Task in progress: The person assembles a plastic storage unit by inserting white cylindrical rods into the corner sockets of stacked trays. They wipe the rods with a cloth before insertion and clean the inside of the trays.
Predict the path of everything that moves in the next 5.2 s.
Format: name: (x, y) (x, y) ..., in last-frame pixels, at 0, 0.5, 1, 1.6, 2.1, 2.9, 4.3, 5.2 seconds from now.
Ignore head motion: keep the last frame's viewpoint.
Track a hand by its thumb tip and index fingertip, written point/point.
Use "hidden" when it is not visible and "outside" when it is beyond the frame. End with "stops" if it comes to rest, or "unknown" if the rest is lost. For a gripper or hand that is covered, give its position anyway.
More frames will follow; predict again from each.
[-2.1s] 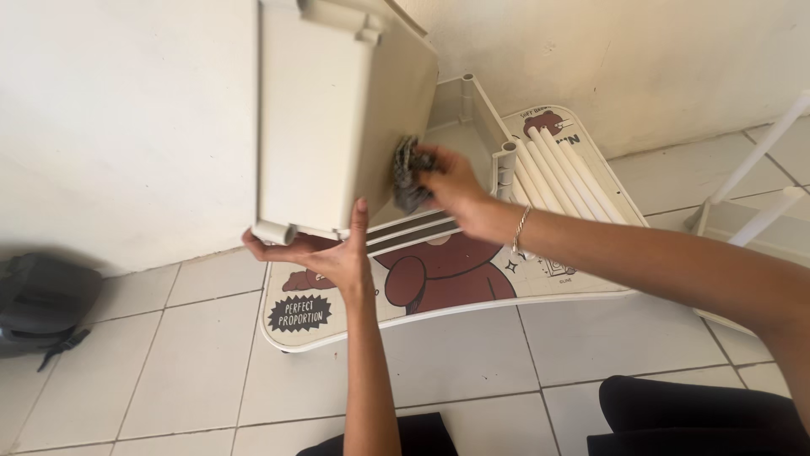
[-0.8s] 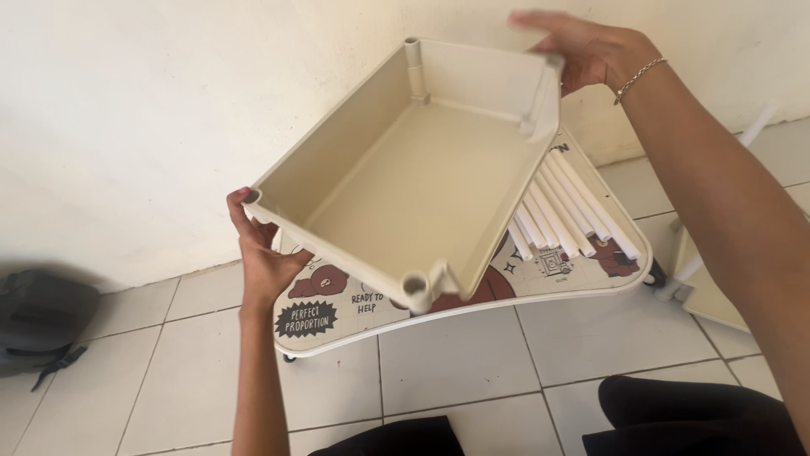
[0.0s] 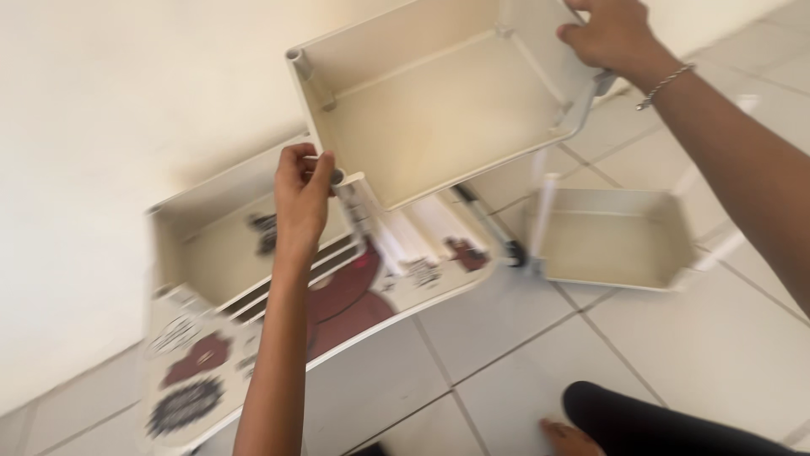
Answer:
beige plastic tray: (443, 101) (669, 108) (667, 136) (666, 136) (651, 141) (657, 147) (677, 143) (671, 147)
left hand: (328, 150)/(321, 147) (534, 119)/(524, 119) (553, 125)/(543, 131) (555, 126)/(547, 130) (550, 139)/(541, 141) (545, 140)/(537, 145) (541, 183)/(551, 184) (553, 202)/(549, 190)
right hand: (557, 32)/(572, 6) outside (798, 120)/outside (792, 125)/outside (771, 129)/(784, 108) (786, 138)/(806, 113) (598, 183)/(586, 161) (570, 185)/(564, 180)

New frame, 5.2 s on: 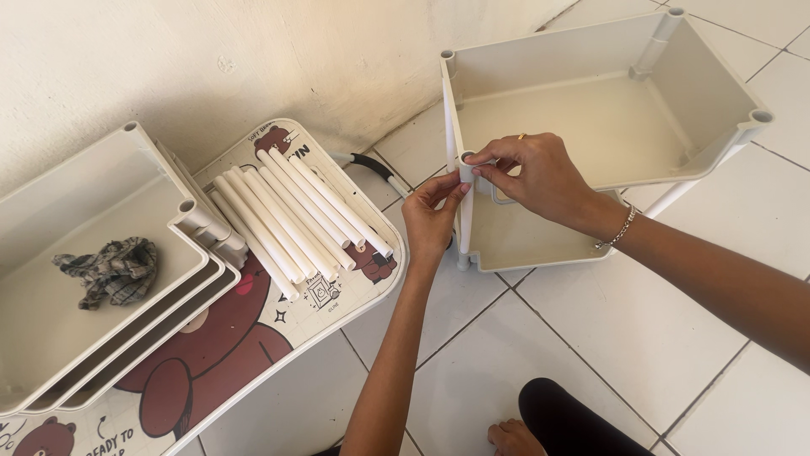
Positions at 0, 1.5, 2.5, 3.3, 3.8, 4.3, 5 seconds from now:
beige plastic tray: (589, 111) (605, 112) (602, 121) (590, 105) (587, 100) (583, 90) (581, 90)
left hand: (467, 187)/(462, 173) (463, 168)/(477, 199) (430, 93)/(444, 105) (511, 179)/(479, 138) (511, 138)/(489, 102) (742, 124)/(747, 94) (715, 132)/(729, 103)
right hand: (478, 169)/(471, 164) (487, 109)/(484, 99) (456, 75)/(449, 81) (711, 54)/(707, 46) (760, 110)/(758, 87) (712, 141)/(725, 126) (706, 140)/(734, 125)

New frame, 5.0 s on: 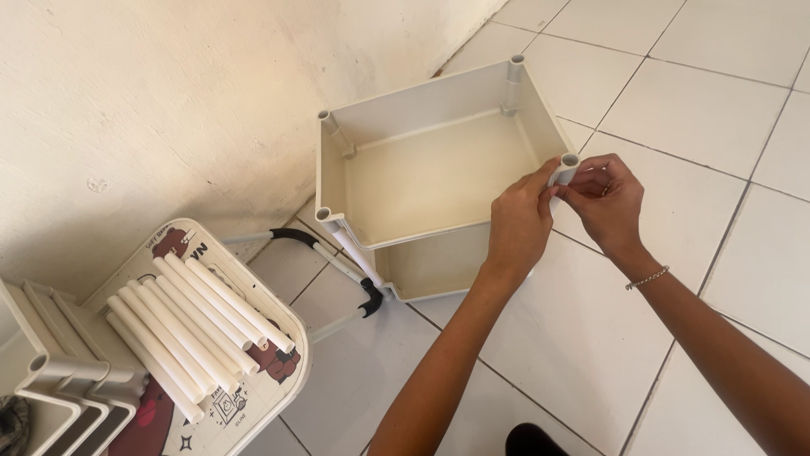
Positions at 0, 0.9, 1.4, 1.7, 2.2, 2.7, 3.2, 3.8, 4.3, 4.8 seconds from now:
beige plastic tray: (437, 158) (425, 159) (426, 156) (419, 161) (434, 162) (433, 211) (440, 195) (439, 192) (434, 190) (442, 195)
beige base tray with upright rods: (437, 262) (437, 262) (437, 262) (437, 262) (437, 262) (449, 319) (482, 302) (482, 302) (482, 302) (471, 315)
left hand: (553, 185)/(557, 158) (552, 189)/(553, 165) (552, 192)/(548, 175) (548, 195)/(544, 177) (534, 224)/(528, 225) (553, 257)/(541, 251) (545, 123)/(515, 87) (549, 121)/(501, 82) (552, 123)/(500, 82) (428, 173)/(421, 145)
right hand: (558, 185)/(577, 169) (574, 175)/(562, 160) (569, 155)/(563, 133) (566, 162)/(558, 137) (589, 170)/(580, 146) (619, 136)/(594, 126) (530, 131)/(521, 132) (526, 87)/(518, 96) (523, 92)/(510, 98) (537, 89)/(534, 89)

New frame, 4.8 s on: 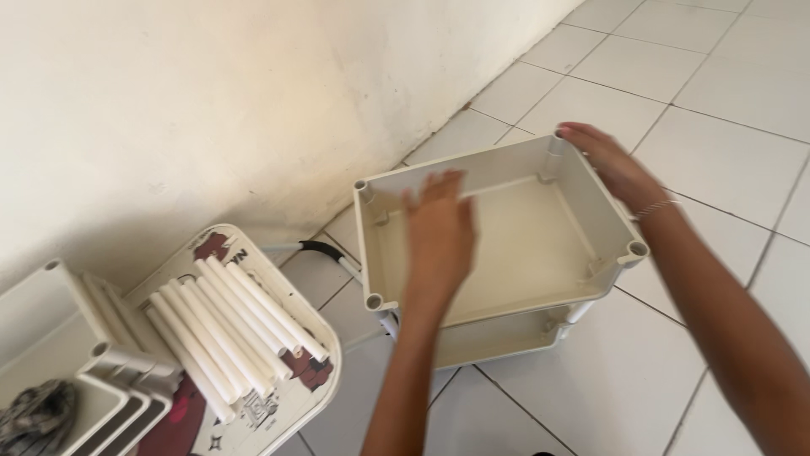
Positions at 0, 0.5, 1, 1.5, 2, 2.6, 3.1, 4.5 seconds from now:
beige plastic tray: (494, 234) (482, 243) (425, 258) stops
gray plaid cloth: (38, 415) (38, 415) (38, 415) (38, 415) outside outside (47, 300) (196, 264)
white plastic rod: hidden hidden hidden hidden hidden hidden (188, 388) (165, 327)
beige base tray with upright rods: (487, 339) (475, 344) (459, 358) stops
left hand: (463, 205)/(458, 178) (360, 261)/(344, 231) (331, 274)/(316, 252) outside outside outside (237, 348)/(214, 356) (170, 424)/(193, 422)
right hand: (567, 137)/(563, 135) (576, 196)/(566, 150) (568, 175)/(588, 125) (109, 384)/(60, 373) outside outside outside (150, 262)/(137, 261)

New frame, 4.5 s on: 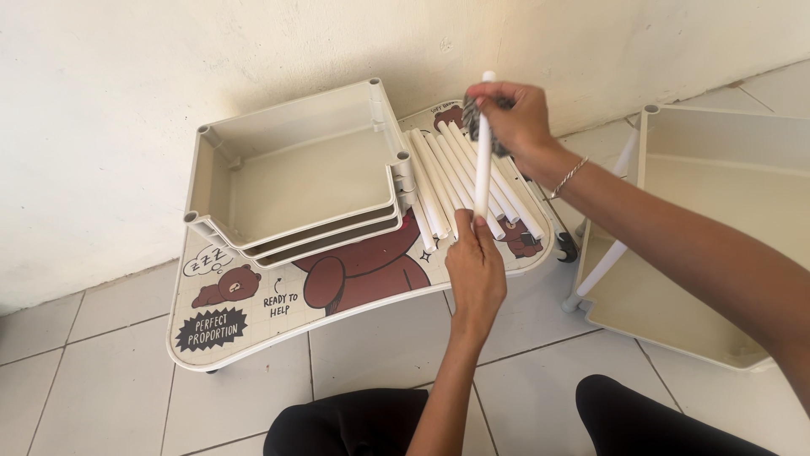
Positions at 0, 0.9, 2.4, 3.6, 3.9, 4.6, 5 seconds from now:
gray plaid cloth: (482, 123) (479, 172) (470, 157) (449, 130) (470, 102) (499, 71) (462, 126)
white plastic rod: (485, 152) (469, 112) (470, 131) (447, 89) (467, 96) (474, 79) (468, 76)
left hand: (480, 216)/(483, 226) (465, 183)/(463, 188) (465, 190)/(466, 200) (435, 156)/(437, 162) (453, 163)/(451, 174) (459, 168)/(457, 154) (456, 160)/(450, 150)
right hand: (481, 101)/(471, 97) (485, 165)/(476, 145) (458, 149)/(463, 139) (433, 129)/(438, 119) (454, 85)/(463, 73) (485, 44)/(491, 36) (450, 105)/(452, 95)

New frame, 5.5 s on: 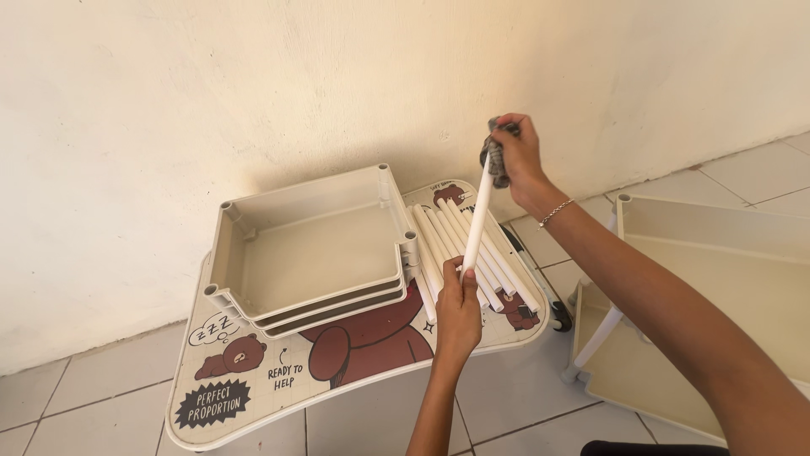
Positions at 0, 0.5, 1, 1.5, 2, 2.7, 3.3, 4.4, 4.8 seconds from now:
gray plaid cloth: (497, 152) (455, 213) (479, 184) (502, 166) (456, 216) (538, 134) (445, 237) (460, 220) (454, 221)
white plastic rod: (482, 203) (446, 165) (475, 198) (451, 181) (461, 162) (464, 233) (481, 201) (440, 172) (452, 174)
left hand: (468, 268)/(470, 267) (444, 234)/(443, 222) (465, 260)/(468, 262) (448, 246)/(444, 243) (444, 222)/(445, 236) (441, 275)/(438, 281) (442, 259)/(448, 259) (459, 248)/(456, 243) (454, 251)/(451, 240)
right hand: (496, 134)/(501, 125) (443, 206)/(442, 198) (470, 163)/(473, 157) (520, 142)/(521, 135) (442, 187)/(444, 194) (530, 108)/(539, 101) (441, 254)/(443, 239) (475, 188)/(444, 200) (444, 206)/(442, 208)

